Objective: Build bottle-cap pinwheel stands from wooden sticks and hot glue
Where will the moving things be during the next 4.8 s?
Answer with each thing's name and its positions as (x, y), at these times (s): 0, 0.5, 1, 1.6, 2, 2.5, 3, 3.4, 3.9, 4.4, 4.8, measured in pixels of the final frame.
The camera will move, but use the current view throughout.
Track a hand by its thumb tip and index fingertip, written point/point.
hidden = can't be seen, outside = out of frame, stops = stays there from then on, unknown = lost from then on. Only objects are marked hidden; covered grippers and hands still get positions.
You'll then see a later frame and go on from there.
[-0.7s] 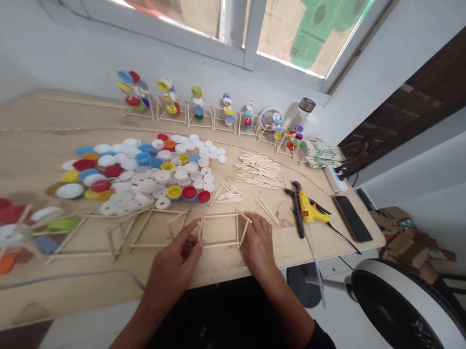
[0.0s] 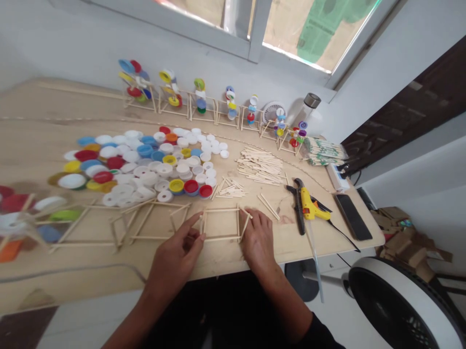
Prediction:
left hand: (205, 235)/(200, 214) (204, 235)/(201, 216) (204, 235)/(200, 215) (203, 236)/(199, 216) (203, 237)/(198, 217) (203, 237)/(201, 215) (198, 243)/(193, 220) (185, 274)/(190, 258) (183, 280)/(192, 269) (154, 258)/(164, 242) (155, 254)/(170, 245)
right hand: (245, 226)/(239, 209) (245, 227)/(239, 209) (245, 227)/(240, 209) (245, 227)/(239, 209) (246, 227)/(239, 209) (246, 228)/(241, 209) (249, 228)/(242, 210) (260, 243)/(256, 222) stops

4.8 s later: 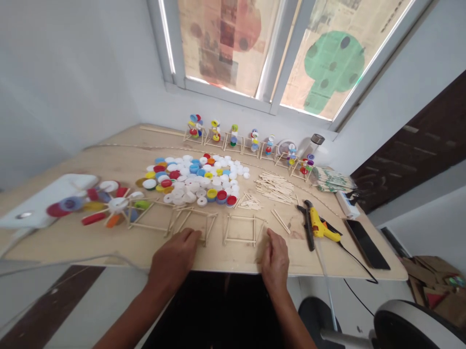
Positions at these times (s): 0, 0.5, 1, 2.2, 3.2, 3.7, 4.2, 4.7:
left hand: (192, 241)/(200, 238) (188, 243)/(198, 238) (193, 242)/(200, 238) (168, 224)/(165, 214) (197, 246)/(199, 240) (205, 235)/(204, 231) (219, 241)/(219, 238) (221, 240)/(224, 239)
right hand: (271, 245)/(268, 230) (269, 245)/(266, 231) (269, 246)/(265, 231) (269, 248)/(265, 233) (265, 248)/(263, 234) (258, 242)/(256, 234) (258, 238)/(257, 240) (257, 244)/(256, 252)

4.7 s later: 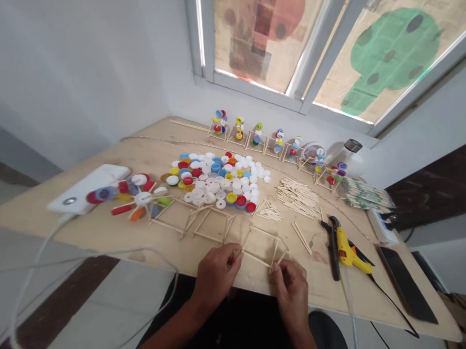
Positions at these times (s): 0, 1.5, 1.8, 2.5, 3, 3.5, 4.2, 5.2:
wooden stick stand frame: (261, 247) (171, 259) (177, 252) (182, 243) stops
wooden stick stand frame: (213, 226) (213, 226) (213, 226) (213, 226) (213, 226) (213, 226) (215, 213) (216, 215)
left hand: (238, 254)/(240, 252) (140, 268)/(142, 269) (146, 256)/(149, 258) (151, 262)/(143, 253) (181, 276)/(162, 264) (178, 272)/(166, 262) (179, 269)/(169, 259) (231, 258)/(237, 231)
right hand: (275, 265)/(273, 272) (186, 278)/(188, 291) (190, 267)/(191, 283) (232, 254)/(231, 247) (226, 242)/(236, 217) (229, 237)/(241, 212) (229, 228)/(234, 205) (255, 223)/(246, 224)

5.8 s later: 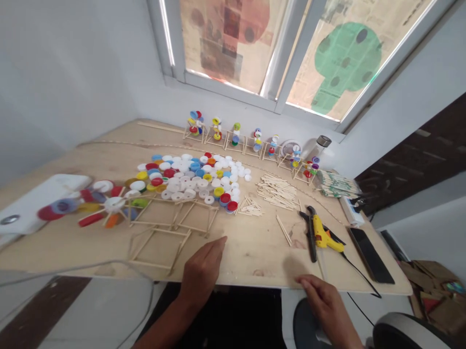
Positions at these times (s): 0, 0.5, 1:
left hand: (219, 252)/(229, 242) (182, 309)/(189, 295) (122, 290)/(112, 274)
right hand: (298, 282)/(293, 286) (314, 267)/(318, 243) (228, 256)/(225, 241)

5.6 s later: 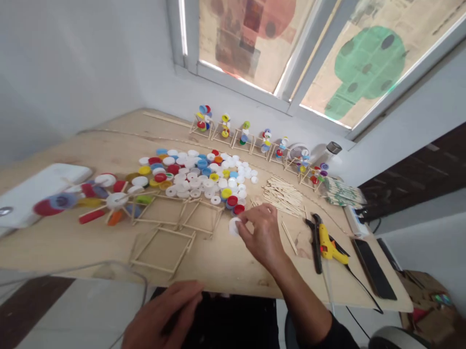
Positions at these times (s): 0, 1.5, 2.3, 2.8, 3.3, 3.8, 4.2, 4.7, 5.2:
white bottle cap with hole: (234, 226) (247, 251) (256, 251) (268, 264) (260, 253) (262, 261) (263, 264) (256, 252) (258, 249)
right hand: (237, 222)/(236, 228) (244, 258)/(246, 245) (327, 280)/(325, 264) (262, 270)/(264, 254) (255, 258)/(258, 246) (261, 261)/(258, 253) (261, 266)/(261, 256) (253, 256)/(254, 245) (319, 268)/(318, 252)

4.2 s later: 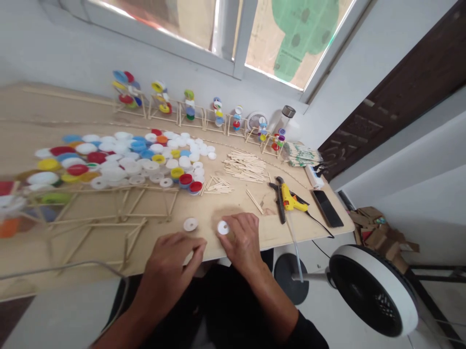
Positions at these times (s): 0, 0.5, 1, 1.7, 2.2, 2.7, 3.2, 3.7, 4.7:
white bottle cap with hole: (223, 228) (219, 221) (219, 218) (221, 217) (221, 216) (220, 216) (220, 215) (220, 214) (228, 211)
yellow hot glue gun: (292, 201) (292, 201) (292, 201) (287, 198) (307, 200) (275, 216) (243, 232) (250, 232) (306, 236)
left hand: (200, 247)/(203, 250) (191, 245)/(198, 233) (203, 231)/(211, 217) (220, 221)/(222, 208) (219, 221)/(221, 210) (220, 220)/(220, 213) (219, 219)/(220, 213) (219, 219)/(219, 212) (258, 206)/(260, 207)
right hand: (220, 230)/(220, 221) (216, 226)/(216, 216) (278, 218)/(276, 205) (294, 208)/(289, 198) (298, 207)/(294, 203) unknown

